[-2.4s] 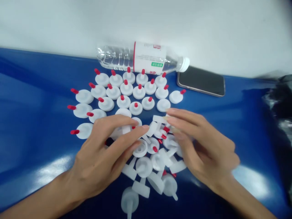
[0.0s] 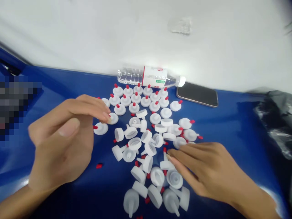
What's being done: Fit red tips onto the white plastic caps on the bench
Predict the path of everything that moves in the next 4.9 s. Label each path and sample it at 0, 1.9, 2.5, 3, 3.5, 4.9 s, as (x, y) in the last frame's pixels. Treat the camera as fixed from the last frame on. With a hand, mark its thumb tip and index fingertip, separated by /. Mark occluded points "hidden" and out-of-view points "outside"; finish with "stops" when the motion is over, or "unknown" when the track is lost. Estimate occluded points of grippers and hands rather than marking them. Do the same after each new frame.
pile of white plastic caps and red tips: (148, 139) (147, 135) (150, 132) (150, 132) (149, 133) (142, 144)
left hand: (74, 121)/(118, 118) (133, 156)/(143, 135) (130, 144)/(140, 126) (130, 139)/(139, 120) (130, 138)/(142, 128) (122, 97)/(130, 90)
right hand: (172, 157)/(171, 158) (171, 199)/(158, 197) (173, 195)/(167, 193) (192, 217)/(173, 196) (167, 157)/(172, 128) (150, 105)/(149, 97)

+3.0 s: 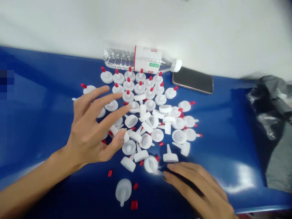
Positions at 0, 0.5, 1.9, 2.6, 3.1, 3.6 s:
pile of white plastic caps and red tips: (144, 122) (143, 122) (136, 136) (137, 138) (137, 139) (139, 136)
left hand: (122, 129)/(131, 107) (122, 128)/(134, 116) (109, 81)/(119, 73) (125, 94)/(135, 86) (129, 97)/(133, 100) (131, 103)/(137, 103)
right hand: (184, 197)/(167, 180) (161, 145)/(167, 116) (143, 91)/(142, 83) (137, 91)/(127, 73) (138, 95)/(140, 94) (174, 86)/(173, 92)

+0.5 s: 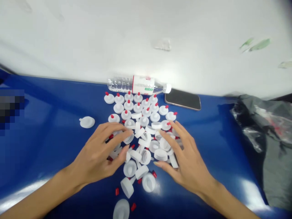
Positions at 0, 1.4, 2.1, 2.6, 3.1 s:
pile of white plastic caps and red tips: (141, 139) (134, 153) (135, 155) (135, 155) (137, 153)
left hand: (122, 145)/(133, 134) (113, 106)/(120, 100) (125, 115)/(133, 108) (128, 118)/(131, 120) (130, 123)/(135, 122)
right hand: (158, 161)/(162, 133) (140, 112)/(139, 105) (135, 112)/(127, 98) (136, 116)/(137, 115) (166, 107)/(166, 111)

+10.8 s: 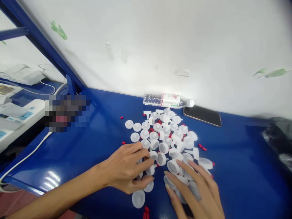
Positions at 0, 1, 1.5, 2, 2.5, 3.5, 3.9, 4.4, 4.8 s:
pile of white plastic caps and red tips: (164, 149) (164, 149) (161, 147) (161, 148) (163, 147) (161, 146) (161, 146) (167, 143) (167, 143)
left hand: (151, 173)/(154, 163) (142, 172)/(158, 164) (140, 164)/(153, 162) (140, 163)/(152, 162) (138, 161)/(151, 161) (158, 194)/(169, 176) (162, 188)/(173, 172) (117, 113)/(117, 127) unknown

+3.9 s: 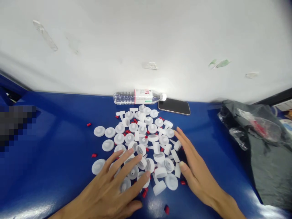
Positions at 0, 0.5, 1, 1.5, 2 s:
left hand: (141, 198)/(151, 177) (73, 125)/(79, 142) unknown
right hand: (179, 161)/(178, 134) (205, 112)/(208, 127) (197, 117)/(206, 132) (195, 119)/(204, 135) (195, 120)/(209, 136)

